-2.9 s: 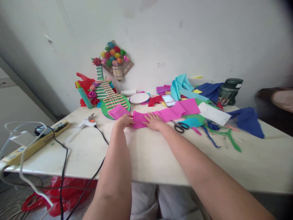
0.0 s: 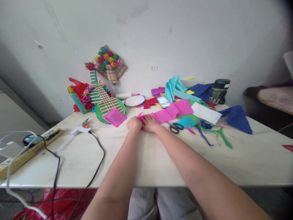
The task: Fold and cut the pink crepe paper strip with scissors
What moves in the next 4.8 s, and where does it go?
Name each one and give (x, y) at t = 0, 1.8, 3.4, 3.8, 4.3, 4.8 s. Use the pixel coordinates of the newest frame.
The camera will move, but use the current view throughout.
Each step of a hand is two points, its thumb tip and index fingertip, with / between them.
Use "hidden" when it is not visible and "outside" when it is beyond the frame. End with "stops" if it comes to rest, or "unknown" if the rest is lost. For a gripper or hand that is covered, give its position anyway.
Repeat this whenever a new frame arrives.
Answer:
long pink crepe paper strip: (164, 115) (164, 115) (162, 115) (161, 115) (160, 114) (159, 112)
black-handled scissors: (174, 126) (174, 126) (174, 126) (172, 127) (163, 128) (162, 125)
left hand: (139, 121)/(137, 120) (143, 119)/(138, 120) (143, 116)/(140, 117) (141, 115)/(138, 115) (140, 114)/(137, 115) (137, 112)/(134, 111)

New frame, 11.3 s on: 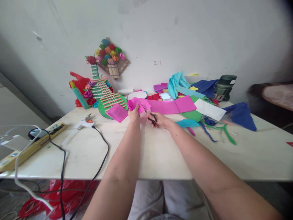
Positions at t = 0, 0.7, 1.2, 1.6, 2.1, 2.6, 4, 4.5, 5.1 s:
right hand: (146, 114)/(147, 119) (147, 112)/(146, 118) (147, 112)/(146, 118) (146, 113)/(147, 118) (147, 113)/(146, 118) (148, 111)/(146, 117) (147, 113)/(146, 117) (147, 112)/(147, 118) (152, 110)/(151, 116)

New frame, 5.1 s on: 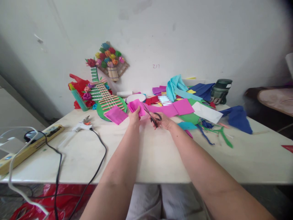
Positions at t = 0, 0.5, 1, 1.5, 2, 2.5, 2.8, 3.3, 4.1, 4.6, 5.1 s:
left hand: (141, 105)/(138, 108) (143, 104)/(140, 109) (144, 104)/(141, 108) (143, 104)/(140, 108) (143, 104)/(139, 108) (145, 104)/(142, 108) (145, 105)/(142, 108) (145, 105)/(142, 109) (147, 106)/(144, 109) stops
right hand: (150, 113)/(150, 119) (148, 112)/(147, 118) (148, 112)/(147, 118) (147, 113)/(148, 118) (148, 112)/(149, 116) (148, 111)/(150, 115) (149, 111)/(150, 114) stops

